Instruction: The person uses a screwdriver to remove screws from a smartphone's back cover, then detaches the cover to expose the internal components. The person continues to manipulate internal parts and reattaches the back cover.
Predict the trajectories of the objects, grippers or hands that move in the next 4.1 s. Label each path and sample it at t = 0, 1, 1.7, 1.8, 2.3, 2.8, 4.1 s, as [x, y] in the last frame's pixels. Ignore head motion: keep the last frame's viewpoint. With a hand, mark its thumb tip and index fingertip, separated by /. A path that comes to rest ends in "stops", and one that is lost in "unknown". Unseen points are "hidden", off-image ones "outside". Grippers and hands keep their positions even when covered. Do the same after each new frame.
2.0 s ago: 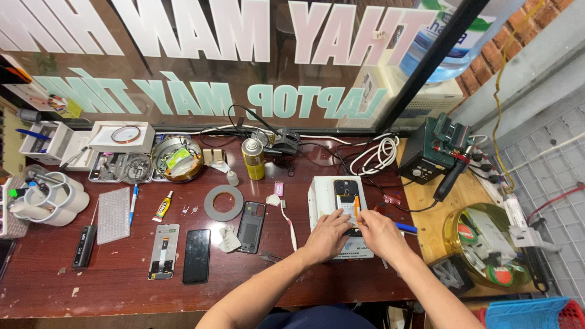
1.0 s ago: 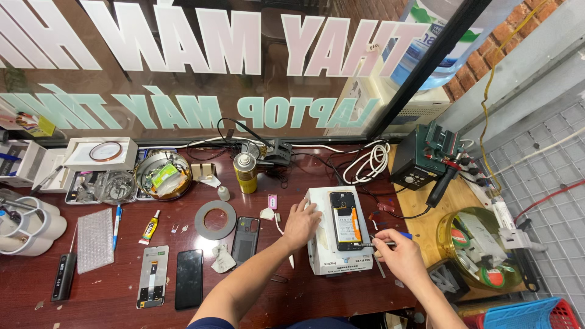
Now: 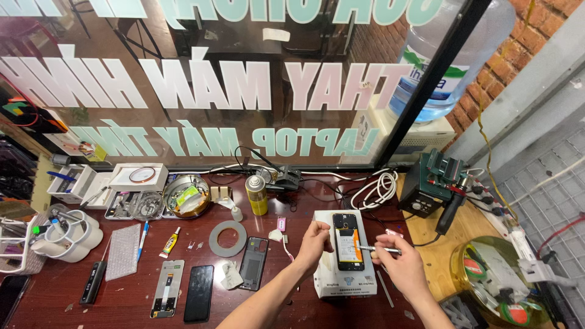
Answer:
small metal precision screwdriver: [379, 249] [377, 252] [379, 258] [379, 259] [370, 260] [368, 261] hidden
left hand: [328, 232]/[329, 229] [345, 245]/[345, 237] [355, 259]/[356, 251] [360, 262]/[361, 253] [349, 272]/[367, 257] [344, 271]/[367, 251] [336, 280]/[345, 259]
right hand: [378, 247]/[377, 239] [380, 255]/[379, 243] [382, 259]/[379, 244] [382, 261]/[379, 246] [377, 263]/[370, 250] [374, 266]/[366, 254] [370, 262]/[365, 253]

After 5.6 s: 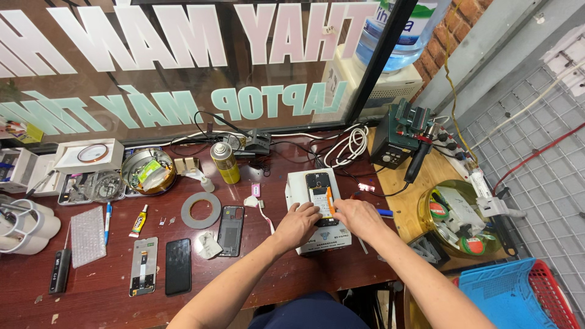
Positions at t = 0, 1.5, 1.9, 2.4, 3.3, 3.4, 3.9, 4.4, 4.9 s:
small metal precision screwdriver: hidden [361, 204] [357, 196] [359, 195] [353, 187] [354, 187] [352, 184] [353, 182] [358, 186]
left hand: [314, 229]/[320, 216] [298, 208]/[294, 201] [298, 191]/[297, 187] [306, 191]/[307, 189] [300, 195]/[300, 192] [299, 202]/[300, 193] [302, 197]/[300, 195] [303, 191]/[302, 190] [305, 200]/[305, 190]
right hand: [336, 216]/[340, 209] [360, 203]/[358, 199] [357, 193]/[355, 191] [359, 192]/[358, 192] [356, 182]/[354, 182] [356, 183]/[354, 182] [353, 180]/[351, 181] [352, 178]/[350, 178] [358, 182]/[356, 182]

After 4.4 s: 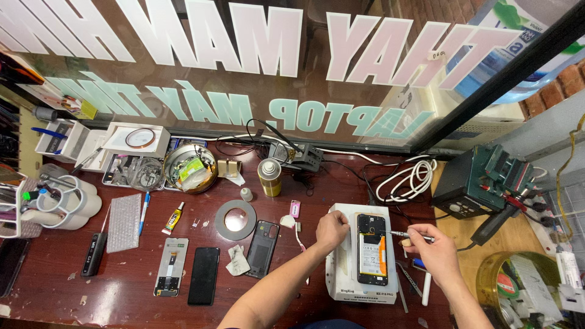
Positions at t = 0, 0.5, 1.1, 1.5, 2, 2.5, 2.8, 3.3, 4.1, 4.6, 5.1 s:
small metal precision screwdriver: [410, 236] [415, 242] [415, 247] [417, 249] [418, 249] [416, 249] [417, 250] [414, 253] [381, 234] [377, 229] [370, 217]
left hand: [346, 225]/[345, 224] [348, 239]/[350, 227] [343, 231]/[344, 226] [348, 228]/[342, 226] [349, 232]/[342, 226] [345, 229]/[344, 226] [344, 232]/[345, 231] [336, 227]/[335, 227] [348, 225]/[350, 220] [347, 224]/[348, 219] [353, 223]/[356, 215]
right hand: [410, 231]/[407, 228] [417, 238]/[414, 235] [418, 244]/[415, 239] [419, 245]/[416, 241] [419, 245]/[416, 243] [419, 245]/[415, 242] [419, 246]/[415, 243] [418, 249]/[413, 246] [385, 234]/[384, 222] [379, 228]/[375, 215] [375, 222]/[369, 208]

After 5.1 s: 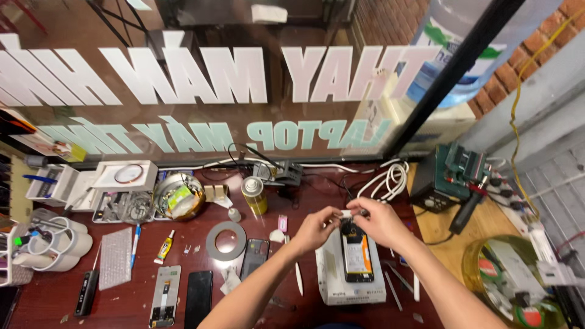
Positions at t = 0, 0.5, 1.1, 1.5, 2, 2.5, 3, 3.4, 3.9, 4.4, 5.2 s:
small metal precision screwdriver: [353, 214] [343, 212] hidden hidden hidden hidden hidden [403, 224] [388, 259] hidden hidden
left hand: [339, 222]/[340, 214] [327, 230]/[341, 206] [329, 236]/[343, 209] [334, 236]/[339, 211] [349, 242]/[330, 214] [348, 242]/[331, 212] [348, 242]/[331, 212] [347, 244]/[347, 221] [356, 247]/[345, 215] [359, 276]/[336, 232] [267, 270]/[266, 269]
right hand: [357, 217]/[350, 205] [349, 212]/[340, 203] [347, 214]/[339, 206] [342, 212]/[341, 209] [341, 219]/[346, 213] [336, 214]/[344, 210] [342, 214]/[341, 210] [412, 221]/[409, 225] [392, 262]/[393, 259] [369, 261]/[372, 251] [367, 248]/[363, 241]

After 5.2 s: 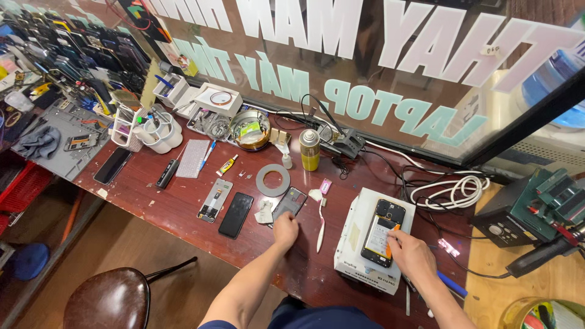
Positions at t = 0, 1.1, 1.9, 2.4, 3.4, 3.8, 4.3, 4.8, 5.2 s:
dark phone back cover: [289, 207] [302, 208] [342, 221] [349, 228] [356, 231] [354, 231] [354, 232] [354, 209] [354, 206]
left hand: [293, 219]/[293, 218] [284, 209]/[283, 210] [325, 234]/[334, 216] [331, 236]/[345, 219] [334, 231]/[350, 220] [331, 227]/[349, 217] [327, 227]/[349, 219] [333, 227]/[344, 204] [340, 229]/[346, 206]
right hand: [390, 239]/[391, 233] [370, 230]/[372, 223] [353, 228]/[366, 203] [341, 231]/[338, 223] [352, 226]/[352, 222] [373, 211]/[374, 195] [386, 207]/[386, 189] [392, 206]/[397, 195] [374, 211]/[378, 201]

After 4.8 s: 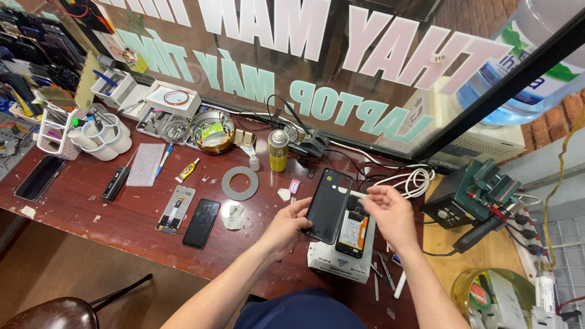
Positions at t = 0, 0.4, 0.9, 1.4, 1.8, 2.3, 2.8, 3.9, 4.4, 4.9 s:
dark phone back cover: [327, 206] [327, 202] [331, 206] [335, 211] [336, 207] [335, 208] [337, 212] [337, 220] [331, 219] [330, 221]
left hand: [310, 225]/[317, 201] [315, 226]/[318, 204] [321, 205]/[318, 195] [313, 190]/[318, 172] [320, 192]/[318, 171] [322, 197]/[319, 174] [319, 198]/[318, 177] [316, 201]/[312, 186] [306, 201]/[308, 185] [305, 203]/[308, 186]
right hand: [362, 199]/[366, 189] [347, 205]/[349, 195] [344, 206]/[345, 191] [347, 202]/[350, 184] [344, 195]/[348, 179] [343, 195]/[344, 185] [344, 199]/[346, 186] [363, 218]/[356, 210] [361, 232]/[359, 229] [357, 231]/[358, 230]

